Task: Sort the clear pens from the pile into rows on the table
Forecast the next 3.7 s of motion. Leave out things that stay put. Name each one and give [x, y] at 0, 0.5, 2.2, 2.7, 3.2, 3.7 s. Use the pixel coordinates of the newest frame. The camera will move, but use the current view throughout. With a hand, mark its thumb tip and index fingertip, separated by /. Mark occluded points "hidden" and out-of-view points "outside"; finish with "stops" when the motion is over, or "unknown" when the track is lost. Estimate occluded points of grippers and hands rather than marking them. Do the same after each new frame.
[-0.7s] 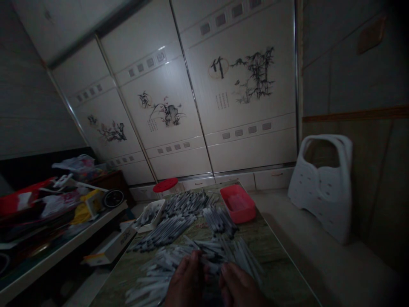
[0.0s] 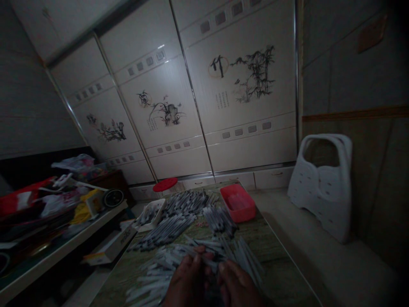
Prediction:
clear pen: [211, 266] [208, 267] [209, 266] [207, 266] [176, 252] hidden
left hand: [202, 254]/[202, 251] [202, 254]/[201, 252] [201, 255]/[201, 266] [200, 254]/[200, 264] [176, 248]/[176, 255] unknown
right hand: [219, 262]/[220, 286] [215, 271]/[212, 284] [216, 260]/[214, 278] [217, 271]/[218, 277] [223, 263]/[224, 273] [230, 264]/[224, 253]

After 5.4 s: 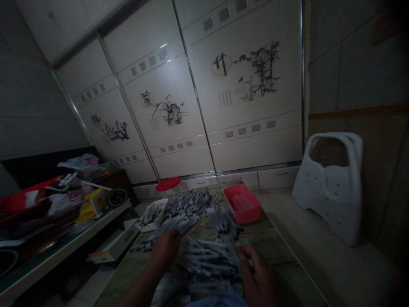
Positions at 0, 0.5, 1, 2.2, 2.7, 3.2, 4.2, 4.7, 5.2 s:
clear pen: [235, 253] [235, 251] [234, 252] [206, 257] [214, 258] [223, 260] [219, 267] [214, 268] [210, 273]

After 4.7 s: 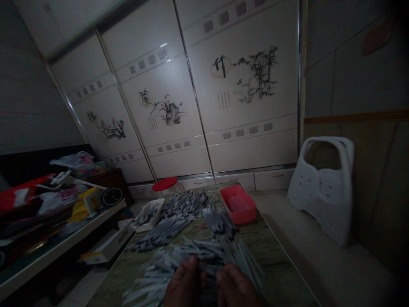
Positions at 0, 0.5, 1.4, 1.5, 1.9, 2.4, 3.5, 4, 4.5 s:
clear pen: [208, 268] [205, 273] [204, 272] [204, 272] [205, 272] [202, 269] [161, 264] [167, 260] [187, 245]
left hand: [198, 255]/[198, 264] [194, 258]/[192, 274] [192, 259]/[193, 274] [193, 258]/[193, 274] [194, 260]/[194, 274] [190, 258]/[190, 271] [154, 263]/[156, 266] [166, 259]/[168, 259] [193, 254]/[197, 247]
right hand: [217, 267]/[219, 288] [216, 271]/[213, 290] [213, 270]/[214, 286] [216, 267]/[214, 285] [216, 266]/[213, 285] [215, 276]/[217, 281] [227, 267]/[222, 260] [224, 269]/[219, 250] [239, 250]/[235, 248]

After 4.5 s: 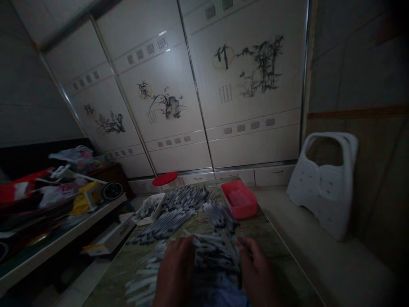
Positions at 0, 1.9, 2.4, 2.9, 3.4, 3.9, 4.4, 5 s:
clear pen: [231, 249] [235, 245] [236, 244] [235, 246] [212, 233] [210, 243] [217, 248] [216, 248]
right hand: [241, 244]/[237, 242] [246, 240]/[240, 241] [245, 239]/[239, 241] [244, 240]/[238, 241] [226, 247]/[223, 264] [222, 252]/[214, 268] [229, 265]/[224, 274] [226, 261]/[220, 271]

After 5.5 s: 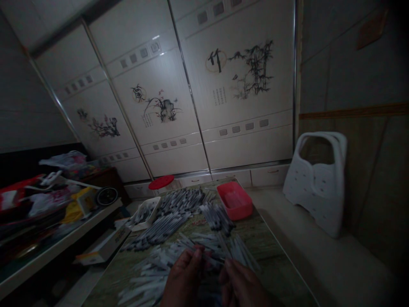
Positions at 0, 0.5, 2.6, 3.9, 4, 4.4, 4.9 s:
clear pen: [222, 251] [216, 259] [206, 262] [187, 256] [185, 254] [173, 246] hidden
left hand: [202, 250]/[204, 252] [203, 252]/[206, 255] [194, 254]/[193, 270] [180, 249]/[180, 265] [176, 248]/[177, 263] [166, 240]/[170, 245] [163, 249]/[164, 245]
right hand: [226, 255]/[219, 281] [224, 259]/[222, 281] [215, 260]/[211, 283] unknown

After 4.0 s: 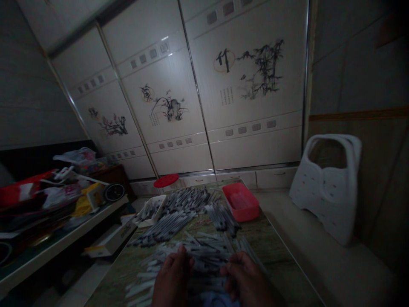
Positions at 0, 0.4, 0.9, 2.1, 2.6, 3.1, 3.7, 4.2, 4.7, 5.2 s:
clear pen: [193, 252] [181, 243] hidden hidden hidden hidden hidden hidden hidden hidden
left hand: [185, 245]/[185, 261] [174, 237]/[178, 243] [171, 245]/[172, 242] unknown

